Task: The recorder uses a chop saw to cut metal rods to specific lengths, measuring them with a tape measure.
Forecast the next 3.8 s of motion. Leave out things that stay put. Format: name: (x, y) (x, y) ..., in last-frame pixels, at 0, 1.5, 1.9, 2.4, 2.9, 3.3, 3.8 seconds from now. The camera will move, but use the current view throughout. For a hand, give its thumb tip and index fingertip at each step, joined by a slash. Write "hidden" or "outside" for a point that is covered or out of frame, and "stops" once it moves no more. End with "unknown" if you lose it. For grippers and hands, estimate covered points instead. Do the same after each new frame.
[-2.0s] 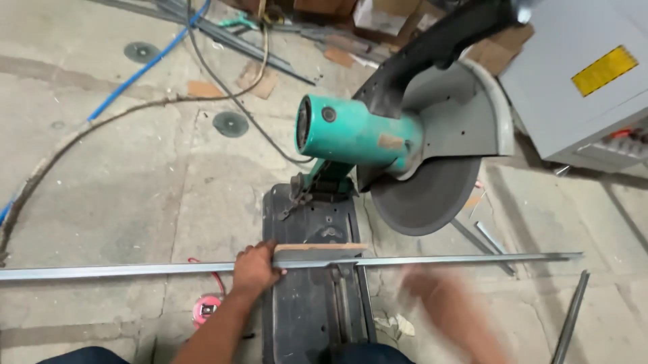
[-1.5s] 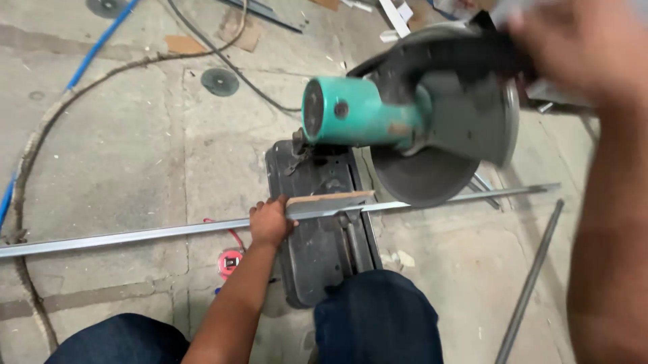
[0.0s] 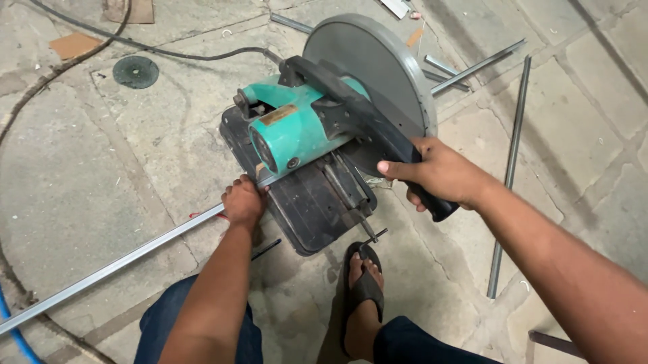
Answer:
long silver metal rod: (192, 223) (183, 241) stops
left hand: (267, 190)/(246, 183) (364, 309)/(343, 296) (358, 308)/(340, 293) (355, 305)/(336, 289) (351, 305)/(334, 291) (349, 302)/(331, 286) (349, 302)/(332, 281)
right hand: (379, 170)/(397, 177) (384, 182)/(400, 188) (384, 184)/(403, 187) (381, 189)/(400, 189) (380, 193)/(396, 191) (383, 194)/(398, 195) (383, 197)/(392, 194)

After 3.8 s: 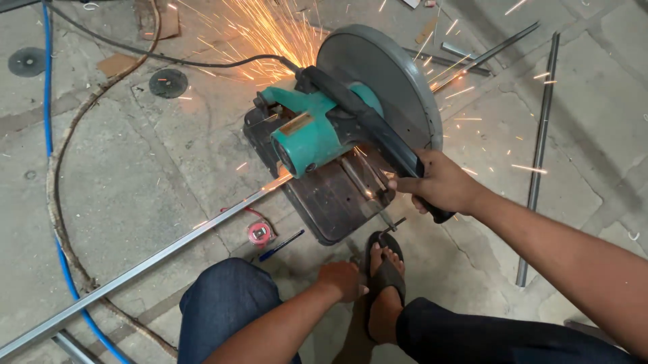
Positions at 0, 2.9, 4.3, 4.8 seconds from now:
green chop saw: (346, 118) (336, 75) stops
long silver metal rod: (192, 236) (248, 199) (233, 210) (226, 214)
saw vise screw crank: (393, 226) (393, 226) (384, 216) (392, 216)
left hand: (367, 291)/(351, 272) (287, 178)/(280, 181) (280, 185)/(268, 184) (266, 196)/(250, 199)
right hand: (390, 186)/(401, 183) (422, 43)/(427, 47) (390, 215)/(386, 210) (401, 212)/(396, 204)

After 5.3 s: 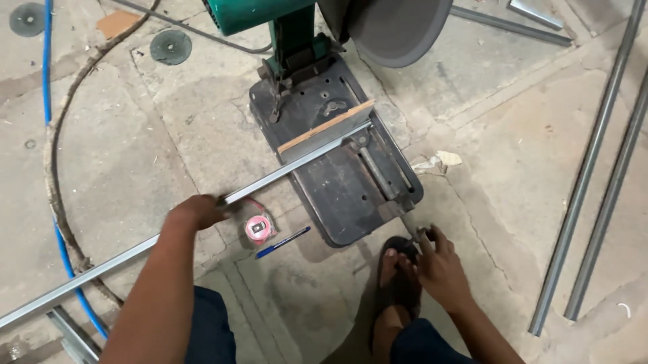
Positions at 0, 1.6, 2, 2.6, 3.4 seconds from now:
long silver metal rod: (192, 219) (152, 232) (192, 217) (282, 184) (295, 179)
saw vise screw crank: (417, 238) hidden hidden (427, 241) (445, 242)
left hand: (233, 214)/(220, 206) (221, 211)/(214, 203) (269, 197)/(255, 186) (269, 208)/(252, 201) (261, 202)/(258, 198)

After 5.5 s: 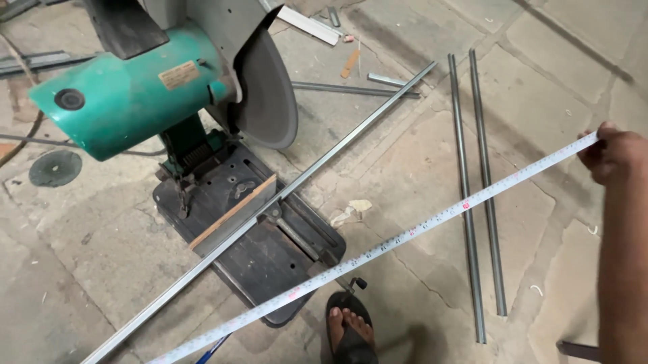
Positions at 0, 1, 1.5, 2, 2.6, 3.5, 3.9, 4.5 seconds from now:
long silver metal rod: (248, 224) (248, 224) (248, 224) (248, 224) (248, 224) (326, 148) (335, 139) (303, 186)
pink tape measure: (162, 359) (152, 361) (128, 359) outside outside outside (167, 339) (176, 327)
right hand: (603, 129)/(597, 128) (356, 178)/(354, 182) (324, 180)/(323, 186) (325, 185)/(323, 188) (323, 203)/(330, 189) (342, 171)/(336, 167) (364, 148)/(359, 145) (340, 169)/(328, 169)

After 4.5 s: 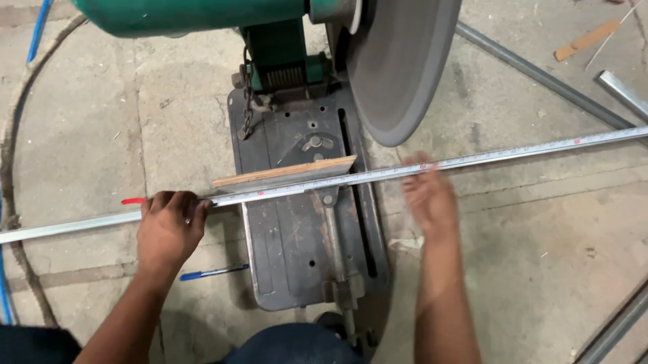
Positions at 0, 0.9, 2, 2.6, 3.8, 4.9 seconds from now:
long silver metal rod: (283, 191) (285, 198) (295, 191) (292, 192) (306, 191) (270, 194)
pink tape measure: (182, 208) (219, 205) (223, 205) (222, 205) (252, 199) (217, 248)
left hand: (205, 205)/(195, 203) (241, 203)/(224, 200) (248, 201)/(226, 202) (248, 201)/(227, 202) (276, 209)/(255, 209) (233, 257)/(185, 226)
right hand: (432, 165)/(419, 155) (426, 167)/(423, 157) (434, 166)/(432, 155) (433, 165)/(430, 154) (550, 160)/(540, 151) (376, 233)/(385, 218)

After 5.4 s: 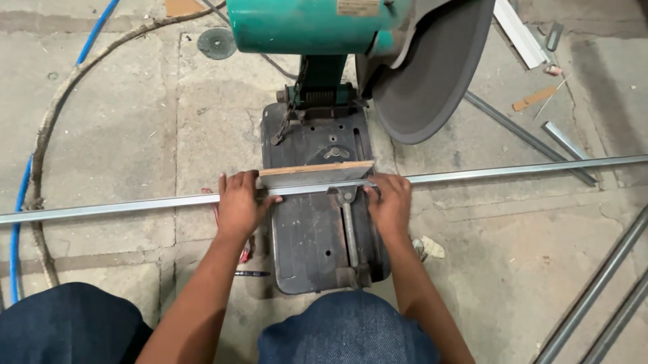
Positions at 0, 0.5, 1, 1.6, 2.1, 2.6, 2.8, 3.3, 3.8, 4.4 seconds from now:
long silver metal rod: (314, 188) (314, 185) (310, 184) (305, 183) (299, 184) (306, 178) (310, 173) (306, 180) stops
saw vise screw crank: (369, 321) (369, 321) (369, 321) (369, 321) (369, 321) (369, 321) (359, 308) (365, 320) (368, 318) (363, 312)
left hand: (279, 199)/(256, 174) (285, 194)/(266, 177) (274, 187)/(276, 163) (297, 181)/(291, 163) (295, 179)/(289, 165) (290, 175)/(288, 165) (290, 172)/(287, 156) (292, 179)/(286, 160) (296, 179)/(289, 161) (302, 181)/(290, 153)
right hand: (368, 188)/(370, 179) (368, 184)/(368, 175) (366, 184)/(366, 176) (365, 185)/(364, 176) (342, 230)/(357, 233) (371, 269)/(380, 263) (361, 290)/(356, 289) (366, 321)/(376, 306) (308, 342)/(308, 337) (388, 304)/(349, 304)

